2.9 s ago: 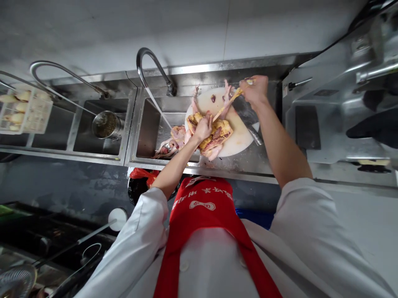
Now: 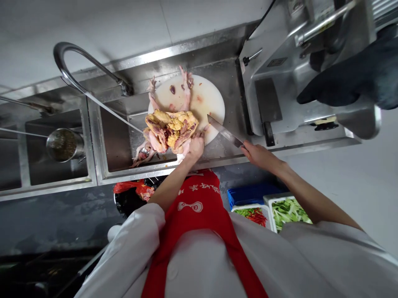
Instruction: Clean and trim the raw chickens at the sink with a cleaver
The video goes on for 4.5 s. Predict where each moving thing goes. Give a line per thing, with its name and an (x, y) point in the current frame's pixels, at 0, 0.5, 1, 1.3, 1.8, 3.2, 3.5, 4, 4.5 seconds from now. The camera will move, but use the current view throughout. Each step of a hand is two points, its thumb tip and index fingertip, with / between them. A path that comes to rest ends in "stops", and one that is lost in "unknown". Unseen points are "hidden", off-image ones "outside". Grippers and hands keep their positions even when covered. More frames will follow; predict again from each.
steel cleaver with metal handle: (223, 131) (246, 124) (239, 115) (217, 107) (205, 104) stops
chicken gizzard with yellow fat: (200, 135) (199, 140) (198, 144) (198, 144) (198, 144) (193, 133) (192, 134) (205, 132) (206, 134)
left hand: (200, 139)/(205, 129) (208, 126)/(210, 123) (204, 118)/(205, 117) (171, 127)/(172, 126) (179, 126)/(181, 115) (193, 140)/(191, 131) (198, 142)/(196, 134) (208, 137)/(207, 133) (204, 132)/(200, 131)
right hand: (240, 149)/(239, 149) (257, 152)/(257, 154) (246, 142)/(246, 142) (230, 132)/(232, 132) (214, 130)/(218, 127) (194, 136)/(195, 128) (191, 138)/(195, 126) (208, 131)/(207, 129) (215, 135)/(211, 125)

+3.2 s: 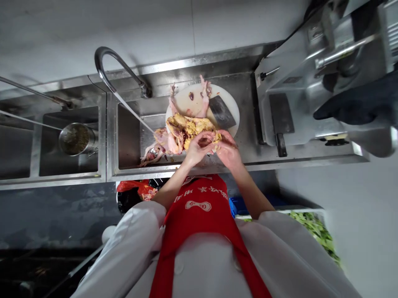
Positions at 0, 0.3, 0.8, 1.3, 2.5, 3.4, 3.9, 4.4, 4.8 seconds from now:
steel cleaver with metal handle: (221, 112) (221, 112) (221, 112) (224, 113) hidden (230, 115) (229, 114) (226, 111) (224, 108)
chicken gizzard with yellow fat: (215, 138) (214, 139) (227, 138) (225, 141) (228, 132) (226, 132) (224, 132) (226, 132) (224, 128)
left hand: (218, 145)/(214, 136) (221, 147)/(218, 140) (232, 143)/(228, 140) (226, 139)/(219, 137) (230, 127)/(228, 131) (229, 127)/(228, 130) stops
right hand: (218, 141)/(218, 134) (216, 143)/(220, 132) (232, 137)/(230, 136) (230, 142)/(227, 133) unknown

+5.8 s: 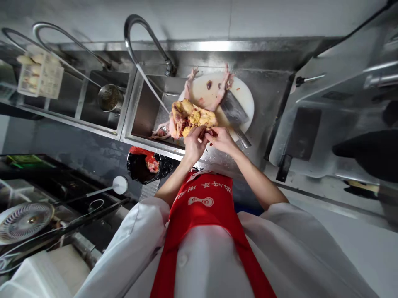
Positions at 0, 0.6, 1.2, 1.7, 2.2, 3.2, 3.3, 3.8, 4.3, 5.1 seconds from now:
chicken gizzard with yellow fat: (206, 133) (133, 158) (103, 170) (97, 165) (86, 162) stops
left hand: (207, 135)/(207, 129) (132, 159)/(133, 154) (101, 171)/(103, 166) (94, 163)/(97, 162) (84, 160)/(88, 162) (85, 164)/(85, 167) (84, 164)/(84, 167) (84, 165)/(86, 166) (89, 167)/(87, 168) (86, 166)/(84, 169)
right hand: (205, 133)/(210, 137) (130, 159)/(136, 156) (98, 170)/(104, 166) (94, 168)/(100, 164) (80, 162)/(90, 162) (83, 164)/(92, 164) (81, 163)/(92, 164) (84, 166)/(90, 165) stops

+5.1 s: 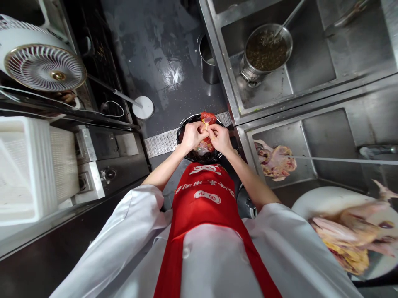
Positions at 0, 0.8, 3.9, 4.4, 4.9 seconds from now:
chicken gizzard with yellow fat: (206, 127) (206, 125) (210, 128) (216, 127) (221, 131)
left hand: (205, 132)/(201, 134) (207, 131)/(205, 133) (206, 124)/(205, 132) (217, 132)/(206, 137) (203, 135)/(198, 136)
right hand: (206, 129)/(205, 132) (203, 128)/(207, 129) (214, 123)/(214, 131) unknown

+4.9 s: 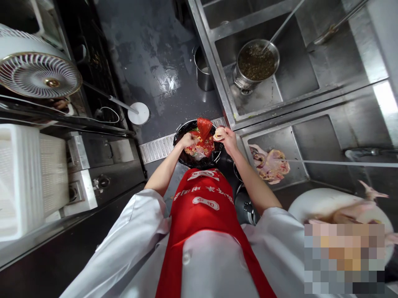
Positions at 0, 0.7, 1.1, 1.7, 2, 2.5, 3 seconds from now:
chicken gizzard with yellow fat: (218, 137) (202, 135) (205, 134) (210, 133) (212, 135) (213, 137) (213, 138)
left hand: (200, 140)/(196, 142) (204, 142)/(202, 140) (196, 134)/(196, 136) (209, 139)/(210, 138) (207, 138)/(207, 139) (214, 141)/(214, 139) (212, 146)/(213, 145)
right hand: (220, 128)/(218, 130) (200, 135)/(201, 134) unknown

